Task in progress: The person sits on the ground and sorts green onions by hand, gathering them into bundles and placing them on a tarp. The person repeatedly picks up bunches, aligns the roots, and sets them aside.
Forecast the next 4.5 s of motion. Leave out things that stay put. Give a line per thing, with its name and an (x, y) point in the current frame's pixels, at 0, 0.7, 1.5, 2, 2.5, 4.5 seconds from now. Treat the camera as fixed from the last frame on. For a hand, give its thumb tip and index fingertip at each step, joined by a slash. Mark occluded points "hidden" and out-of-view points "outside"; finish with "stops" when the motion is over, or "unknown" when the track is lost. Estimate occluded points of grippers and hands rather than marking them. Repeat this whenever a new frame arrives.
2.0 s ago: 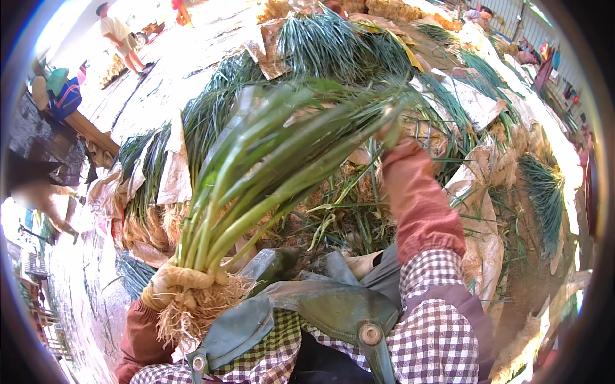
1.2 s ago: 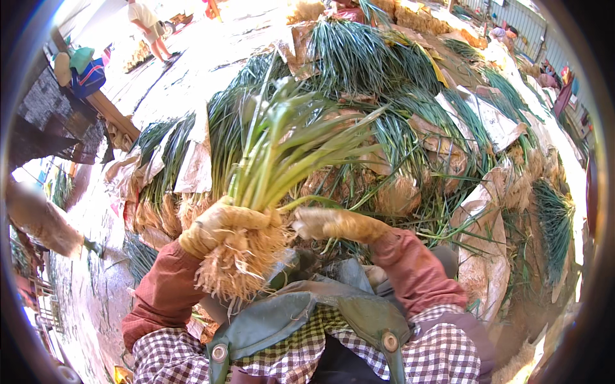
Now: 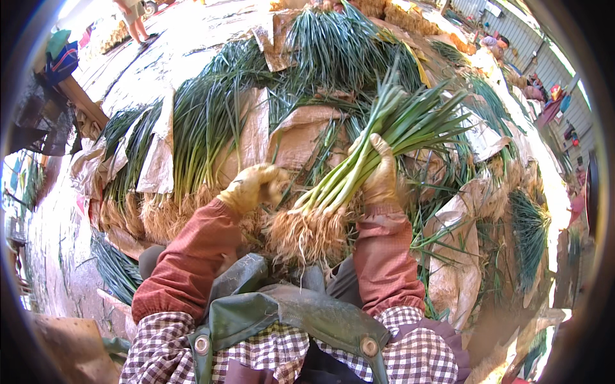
bunch of green onions with roots: (360, 163) (319, 167) (298, 189) (303, 194) (293, 203) (225, 164)
left hand: (273, 172)/(278, 175) (290, 228)/(292, 211) (277, 243)/(269, 225) (279, 249)/(282, 236) (271, 254)/(278, 239) (214, 207)/(214, 201)
right hand: (376, 136)/(364, 135) (319, 148)/(315, 149) (282, 214)/(279, 214) (271, 234)/(271, 229) (295, 225)/(290, 228) (325, 235)/(323, 238)

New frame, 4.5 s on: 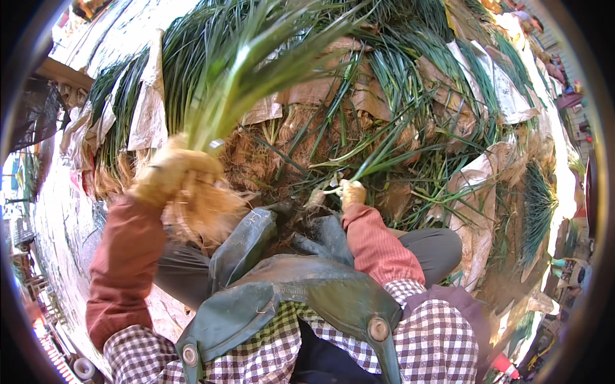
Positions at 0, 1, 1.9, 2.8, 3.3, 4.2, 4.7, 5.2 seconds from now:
bunch of green onions with roots: (221, 106) (89, 91) (153, 255) (154, 278) stops
tan woven sack with blue print: (121, 225) (121, 225) (121, 225) (178, 271) (172, 273) (172, 273) (173, 271) (165, 273)
left hand: (211, 167)/(211, 156) (56, 194)/(51, 180) (185, 252)/(184, 259) (198, 322)/(209, 320) (193, 298)/(191, 297) (192, 300)/(191, 303) (197, 308)/(199, 310) (197, 316)/(206, 314)
right hand: (340, 179)/(338, 182) (377, 49)/(356, 47) (261, 154)/(265, 154) (171, 222)/(178, 204) (176, 225)/(183, 212) (179, 216)/(187, 209) (174, 220)/(181, 211) (166, 217)/(167, 211)

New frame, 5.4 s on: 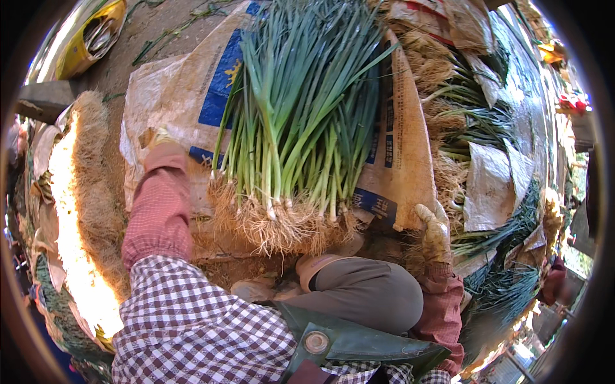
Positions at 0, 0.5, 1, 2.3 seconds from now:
bunch of green onions with roots: (274, 132) (270, 118) hidden hidden
tan woven sack with blue print: (283, 130) (301, 112) (340, 77) (272, 107)
stack of sorted green onions: (298, 125) (307, 120) (334, 198) (332, 129)
left hand: (159, 124)/(151, 132) (180, 99)/(178, 95) (361, 169)/(357, 163) (320, 174)/(314, 170)
right hand: (417, 205)/(416, 193) (406, 198)/(408, 191) (383, 219)/(382, 215) (490, 253)/(489, 248)

